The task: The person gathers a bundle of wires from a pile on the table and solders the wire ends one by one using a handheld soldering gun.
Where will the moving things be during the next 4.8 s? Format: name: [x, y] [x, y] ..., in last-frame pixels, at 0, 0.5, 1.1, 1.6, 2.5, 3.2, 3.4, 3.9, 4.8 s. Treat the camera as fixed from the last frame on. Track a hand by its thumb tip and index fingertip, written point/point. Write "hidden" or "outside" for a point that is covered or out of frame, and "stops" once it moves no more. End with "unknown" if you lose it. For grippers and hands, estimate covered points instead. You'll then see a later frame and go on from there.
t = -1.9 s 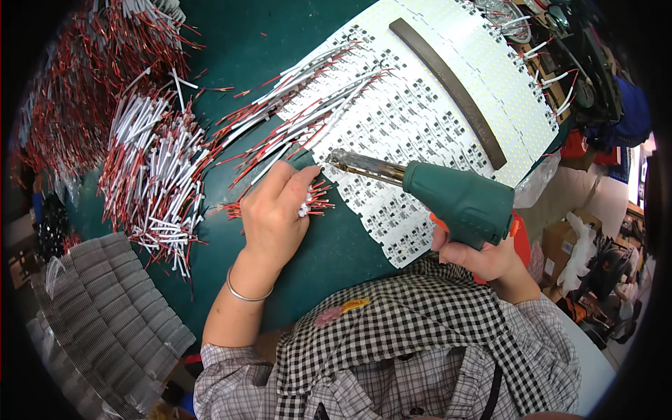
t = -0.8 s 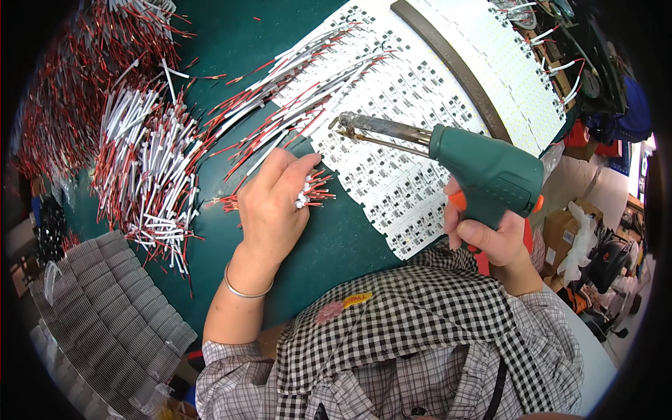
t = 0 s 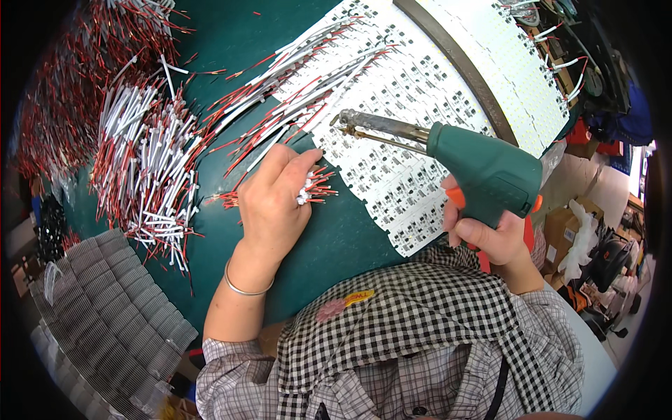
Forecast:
green soldering gun: [479, 165] [473, 189] [451, 202] [505, 172] [511, 165] [499, 170] [481, 174] [459, 176] [487, 174]
small bundle of red and white wires: [306, 190] [296, 189] [299, 190] [302, 194] [242, 184] [303, 180] [305, 180] [306, 177] [308, 176]
left hand: [294, 180]/[313, 154] [298, 175]/[318, 157] [297, 179]/[318, 160] [295, 179]/[318, 160] [272, 155]/[264, 143] [298, 165]/[316, 144] [295, 168]/[319, 144] stops
right hand: [451, 227]/[447, 194] [451, 243]/[451, 211] [434, 255]/[434, 219] [481, 231]/[473, 176] [487, 226]/[480, 168] [477, 233]/[471, 189] [461, 237]/[462, 195] [443, 236]/[449, 198] [464, 232]/[464, 197]

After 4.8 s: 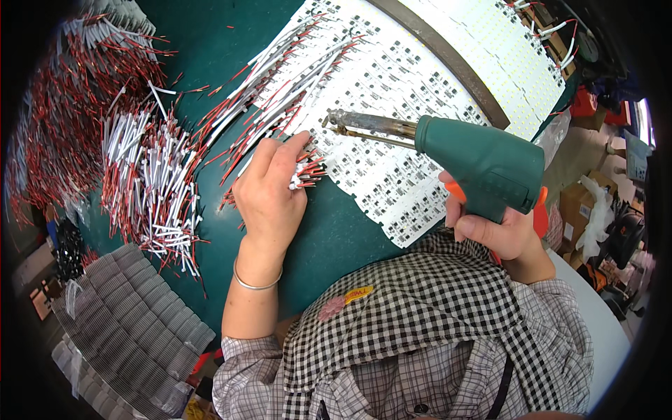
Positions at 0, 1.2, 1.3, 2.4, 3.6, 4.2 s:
green soldering gun: [476, 156] [490, 149] [493, 146] [505, 145] [502, 147] [457, 175]
small bundle of red and white wires: [297, 176] [305, 186] [305, 186] [296, 172] [311, 175] [372, 269]
left hand: [284, 172]/[301, 143] [296, 174]/[311, 152] [297, 174]/[311, 152] [302, 159]/[309, 135] [299, 176]/[319, 142] [385, 248]/[402, 217]
right hand: [456, 220]/[453, 184] [461, 221]/[457, 175] [465, 218]/[460, 168] [484, 215]/[475, 161] [474, 215]/[465, 164] [417, 219]/[402, 186]

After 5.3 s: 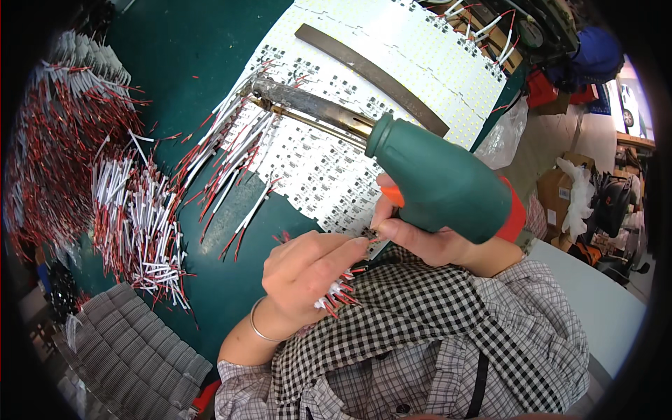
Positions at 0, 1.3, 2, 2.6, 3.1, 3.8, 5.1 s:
green soldering gun: [433, 176] [438, 182] [408, 174] [393, 173] [420, 156] [413, 185] [450, 134]
small bundle of red and white wires: [332, 291] [356, 294] [270, 199] [271, 199] [271, 199] [270, 202] [269, 186]
left hand: [355, 264]/[362, 240] [353, 281]/[371, 261] [256, 193]/[272, 166] unknown
right hand: [379, 232]/[370, 189] [389, 238]/[372, 194] [402, 234]/[401, 198] [389, 228]/[388, 199] [410, 218]/[397, 174] [402, 241]/[400, 203] [434, 201]/[423, 150]

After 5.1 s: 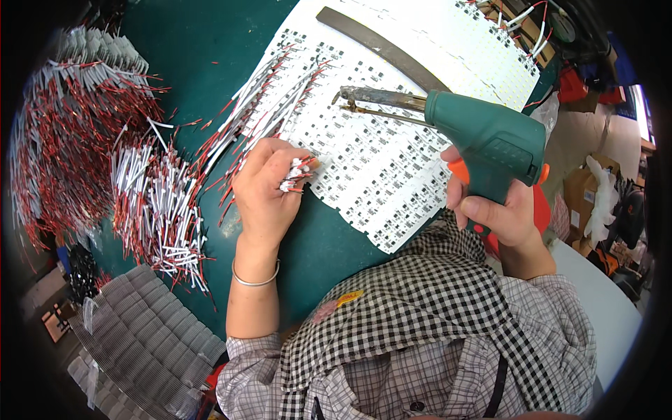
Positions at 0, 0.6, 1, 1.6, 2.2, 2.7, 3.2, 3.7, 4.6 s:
green soldering gun: [482, 131] [475, 138] [467, 142] [446, 158] [434, 158] [465, 148] [451, 174] [449, 180] [491, 145]
small bundle of red and white wires: [293, 174] [297, 177] [307, 179] [307, 180] [307, 178] [299, 178] [298, 181] [303, 181] [296, 166]
left hand: [301, 158]/[297, 156] [287, 170]/[301, 145] [290, 172]/[304, 149] [295, 171]/[304, 148] [292, 175]/[304, 147] [289, 172]/[308, 145] [287, 174]/[309, 150] [301, 168]/[310, 151] [289, 160]/[296, 137]
right hand: [461, 201]/[453, 146] [454, 206]/[440, 155] [448, 210]/[443, 178] [433, 219]/[435, 179] [428, 215]/[425, 178] [449, 213]/[437, 165] [438, 231]/[434, 188] [438, 232]/[437, 191] [472, 211]/[463, 156]

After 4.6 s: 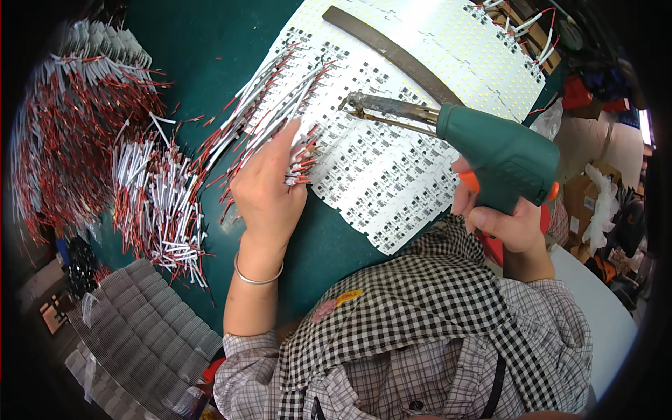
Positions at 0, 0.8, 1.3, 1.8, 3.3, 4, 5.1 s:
green soldering gun: [494, 150] [465, 158] [460, 155] [452, 156] [468, 169] [475, 163] [503, 138]
small bundle of red and white wires: [296, 165] [306, 176] [308, 176] [308, 173] [302, 177] [304, 177] [306, 167]
left hand: [289, 159]/[296, 136] [289, 173]/[310, 141] [296, 171]/[311, 139] [292, 174]/[313, 139] [291, 170]/[315, 141] [292, 169]/[314, 141] [297, 158]/[315, 131]
right hand: [472, 215]/[464, 160] [448, 219]/[443, 177] [444, 216]/[439, 176] [438, 215]/[434, 173] [450, 225]/[448, 190] [449, 222]/[444, 182] [480, 200]/[472, 147]

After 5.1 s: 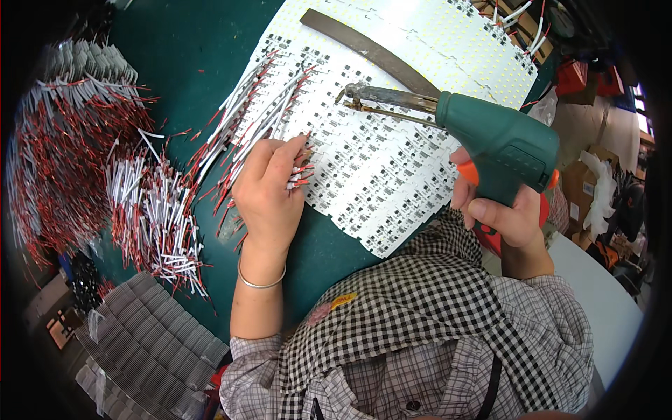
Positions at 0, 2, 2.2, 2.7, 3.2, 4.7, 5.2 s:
green soldering gun: [495, 136] [473, 159] [466, 163] [455, 173] [555, 128] [480, 141] [457, 143]
small bundle of red and white wires: [295, 175] [292, 173] [293, 172] [300, 178] [303, 175] [307, 157] [307, 160]
left hand: [286, 166]/[301, 139] [294, 159]/[312, 137] [296, 162]/[312, 139] [301, 162]/[313, 140] [304, 159]/[313, 141] [296, 160]/[312, 126] [296, 163]/[312, 128]
right hand: [472, 201]/[462, 147] [454, 223]/[444, 169] [448, 221]/[444, 186] [441, 226]/[441, 184] [515, 196]/[511, 124] [461, 210]/[455, 161] [445, 204]/[446, 157]

